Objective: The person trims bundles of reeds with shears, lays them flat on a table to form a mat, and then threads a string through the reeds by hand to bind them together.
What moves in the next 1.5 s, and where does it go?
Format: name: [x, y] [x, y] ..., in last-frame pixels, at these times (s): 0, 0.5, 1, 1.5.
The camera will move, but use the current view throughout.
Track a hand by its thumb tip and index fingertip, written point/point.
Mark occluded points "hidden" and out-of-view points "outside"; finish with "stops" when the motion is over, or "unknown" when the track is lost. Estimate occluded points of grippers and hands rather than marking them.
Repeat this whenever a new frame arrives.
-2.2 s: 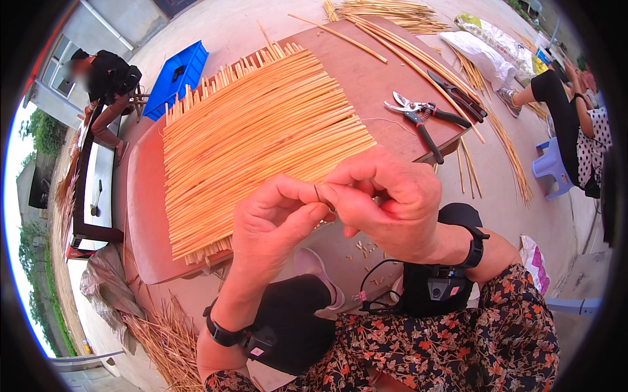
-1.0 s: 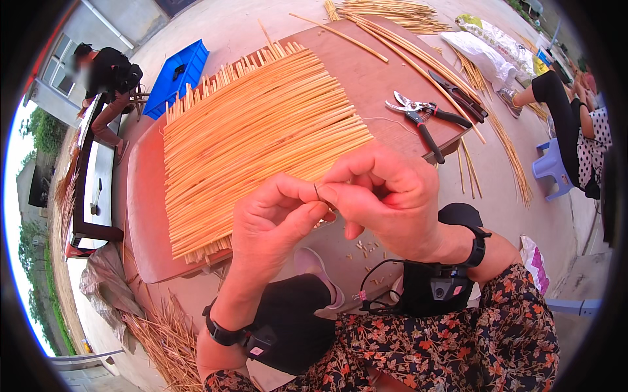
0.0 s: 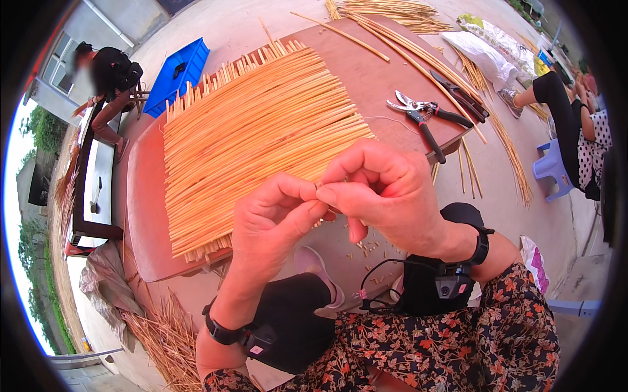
thin metal needle: [319, 197] [320, 210] [322, 225] [319, 231]
thin white string: [389, 118] [388, 118] [338, 222] [335, 225]
left hand: [318, 207]/[319, 194] [318, 208]/[321, 197] [303, 199]/[300, 178] [300, 202]/[299, 193]
right hand: [327, 191]/[328, 188] [328, 193]/[327, 193] [320, 195]/[322, 203] [317, 202]/[320, 208]

